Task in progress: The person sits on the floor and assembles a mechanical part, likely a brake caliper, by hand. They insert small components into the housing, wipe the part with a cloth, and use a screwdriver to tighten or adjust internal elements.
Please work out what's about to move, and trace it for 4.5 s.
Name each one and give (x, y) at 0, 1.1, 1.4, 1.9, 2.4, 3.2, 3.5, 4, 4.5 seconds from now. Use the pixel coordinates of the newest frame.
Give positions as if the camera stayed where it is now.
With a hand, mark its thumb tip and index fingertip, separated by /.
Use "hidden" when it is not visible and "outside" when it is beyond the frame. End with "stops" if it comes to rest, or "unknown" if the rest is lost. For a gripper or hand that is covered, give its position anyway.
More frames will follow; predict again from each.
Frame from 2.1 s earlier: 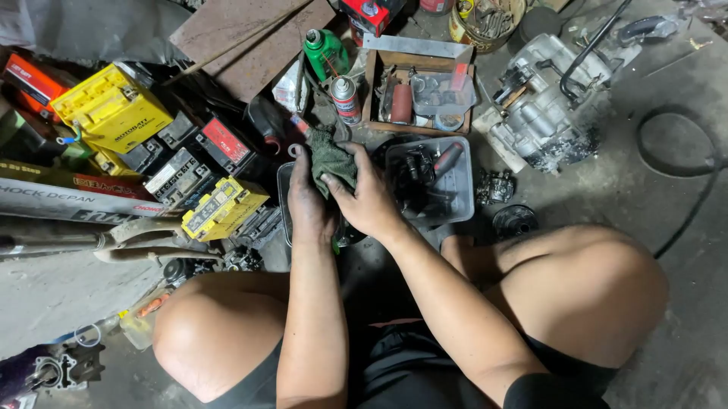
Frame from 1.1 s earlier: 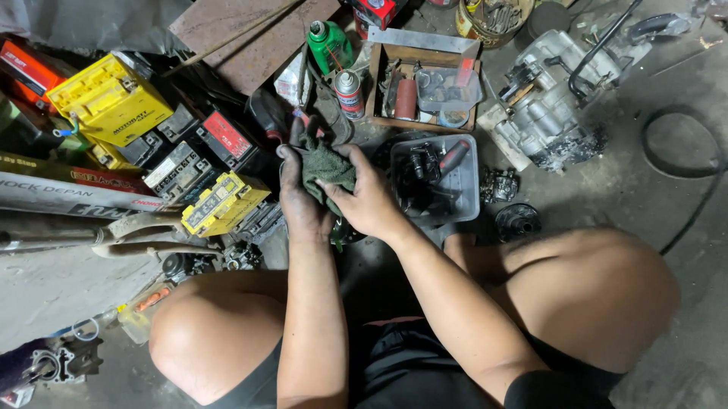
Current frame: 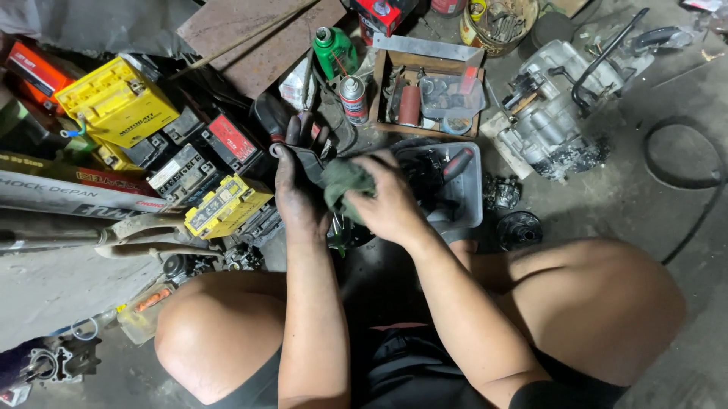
dark green cloth: (345, 183) (318, 182) (365, 194) (370, 193) (373, 217) hidden hidden hidden hidden
dark brake pad: (306, 164) (295, 160) (307, 174) (295, 174) (306, 171) (426, 214) stops
black metal brake caliper: (423, 176) (423, 176) (423, 176) (423, 176) (423, 176) (423, 168) (422, 167) (450, 148) (440, 151)
left hand: (277, 145)/(295, 116) (273, 148)/(312, 120) (262, 150)/(306, 122) (248, 154)/(288, 123) (260, 151)/(300, 124) (379, 151)/(383, 152) (380, 154)/(381, 154) (384, 154)/(385, 159) (397, 154)/(399, 159)
right hand: (350, 192)/(350, 163) (341, 212)/(324, 188) (376, 200)/(369, 176) (369, 199)/(369, 175) (370, 184)/(374, 165) (418, 176)/(439, 161) (424, 169)/(442, 154) (454, 155)/(457, 128) (462, 151)/(460, 113)

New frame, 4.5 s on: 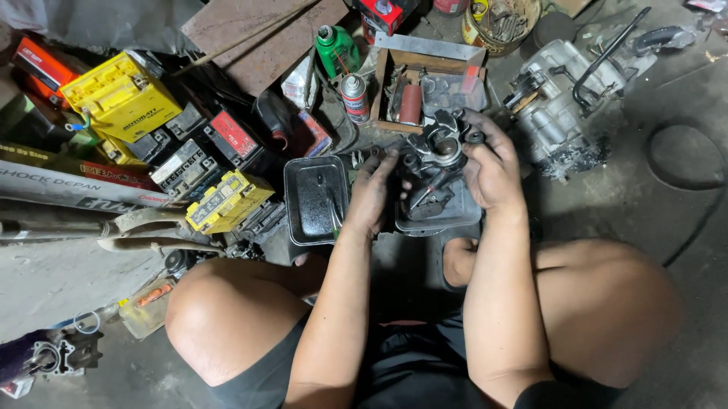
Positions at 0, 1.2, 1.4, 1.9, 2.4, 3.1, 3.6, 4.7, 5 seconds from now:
black metal brake caliper: (437, 149) (384, 164) (392, 175) (375, 177) (393, 172) (377, 176) (364, 168) (349, 173) (338, 170)
left hand: (395, 152)/(398, 157) (396, 188)/(363, 128) (401, 207)/(361, 124) (390, 208)/(336, 122) (420, 210)/(371, 127) (356, 162)/(365, 153) (336, 153)/(352, 154) (307, 153)/(351, 149) (296, 155)/(337, 150)
right hand: (459, 149)/(458, 112) (439, 117)/(429, 119) (402, 147)/(414, 120) (451, 117)/(407, 120) (402, 163)/(400, 137) (433, 144)/(430, 133) (451, 170)/(456, 166) (426, 169)/(429, 168) (429, 147)/(423, 140)

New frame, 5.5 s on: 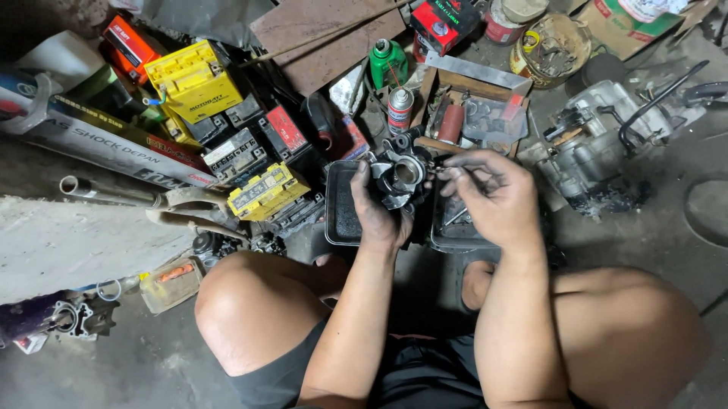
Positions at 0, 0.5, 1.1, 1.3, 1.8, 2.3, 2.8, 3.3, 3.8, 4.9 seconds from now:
black metal brake caliper: (400, 173) (403, 174) (401, 177) (411, 175) (443, 181) (451, 206) (421, 182) (395, 187) (393, 179) (403, 185)
small metal spring clip: (439, 168) (437, 180) (431, 167) (452, 157) (480, 165) (478, 184) (492, 155) (462, 144) (447, 162) (436, 171)
left hand: (363, 161)/(384, 152) (364, 170)/(381, 156) (355, 180)/(380, 153) (367, 185)/(394, 139) (397, 194)/(433, 133) (427, 161)/(458, 186) (396, 164)/(419, 154) (384, 203)/(383, 139) (358, 170)/(392, 146) (376, 180)/(394, 160)
right hand: (455, 173)/(447, 163) (445, 184)/(435, 170) (436, 172)/(430, 157) (459, 154)/(450, 148) (490, 151)/(480, 150) (491, 166)/(481, 165) (509, 142)/(500, 145) (472, 149)/(468, 140) (450, 162)/(443, 152) (444, 171)/(441, 157)

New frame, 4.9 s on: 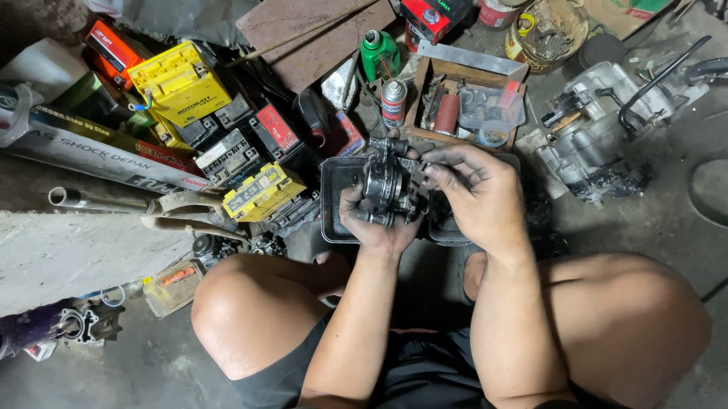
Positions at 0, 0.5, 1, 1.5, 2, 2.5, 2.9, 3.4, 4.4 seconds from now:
black metal brake caliper: (390, 183) (389, 185) (389, 186) (387, 185) (389, 186) (389, 187) (387, 186) (381, 187) (375, 187)
small metal spring clip: (422, 167) (414, 170) (413, 168) (407, 167) (403, 168) (415, 183) (412, 191) (405, 188) (401, 185)
left hand: (362, 179)/(379, 157) (359, 181)/(393, 145) (360, 185)/(391, 136) (359, 183)/(392, 137) (362, 176)/(385, 148) (358, 178)/(378, 160) (356, 186)/(384, 143) (351, 178)/(373, 154) (345, 185)/(375, 141)
right hand: (430, 167)/(426, 152) (425, 176)/(421, 165) (423, 173)/(417, 165) (416, 170)/(417, 162) (410, 173)/(403, 163) (426, 178)/(416, 138) (421, 194)/(420, 182) (417, 189)/(412, 186) (414, 190)/(411, 186)

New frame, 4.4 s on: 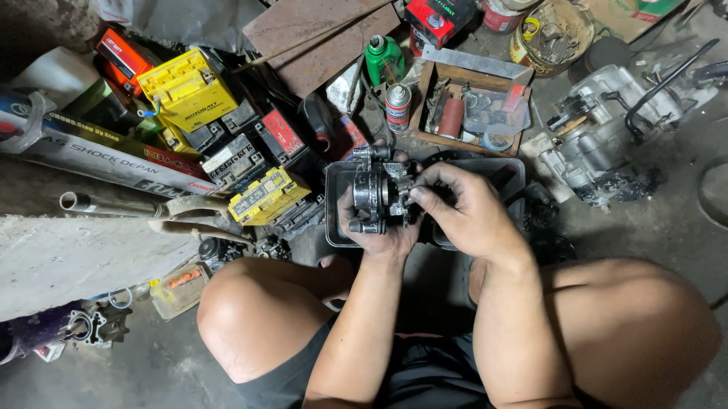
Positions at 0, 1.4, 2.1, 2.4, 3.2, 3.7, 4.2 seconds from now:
left hand: (349, 189)/(379, 146) (349, 190)/(377, 148) (357, 182)/(379, 156) (361, 180)/(387, 154) (360, 182)/(396, 146) (357, 181)/(389, 147) (340, 177)/(367, 145)
right hand: (418, 193)/(415, 189) (418, 200)/(402, 193) (415, 199)/(409, 164) (415, 201)/(411, 173) (433, 180)/(433, 151) (398, 237)/(398, 183) (387, 226)/(392, 188)

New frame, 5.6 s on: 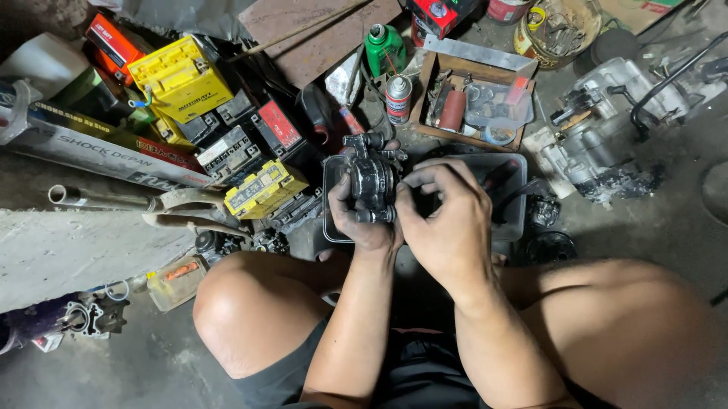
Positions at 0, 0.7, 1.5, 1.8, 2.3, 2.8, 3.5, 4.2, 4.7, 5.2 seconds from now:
black metal brake caliper: (371, 180) (370, 180) (393, 185) (393, 186) (394, 185) (397, 186) (399, 186) (402, 191) (399, 188) (391, 186)
small metal spring clip: hidden (437, 164) (411, 164) (414, 168) (423, 174) hidden hidden hidden hidden hidden
left hand: (341, 179)/(362, 143) (337, 177)/(359, 155) (368, 174)/(381, 164) (368, 178)/(382, 174) (367, 178)/(393, 160) (368, 179)/(390, 162) (369, 177)/(389, 166) (374, 180)/(399, 164) (370, 179)/(397, 165) (362, 180)/(390, 159)
right hand: (403, 186)/(407, 184) (452, 166)/(450, 157) (426, 171)/(418, 167) (416, 175)/(418, 162) (428, 201)/(422, 162) (431, 201)/(414, 169) (430, 191)/(423, 170) (436, 199)/(430, 178) (440, 193)/(430, 167) (415, 220)/(418, 172)

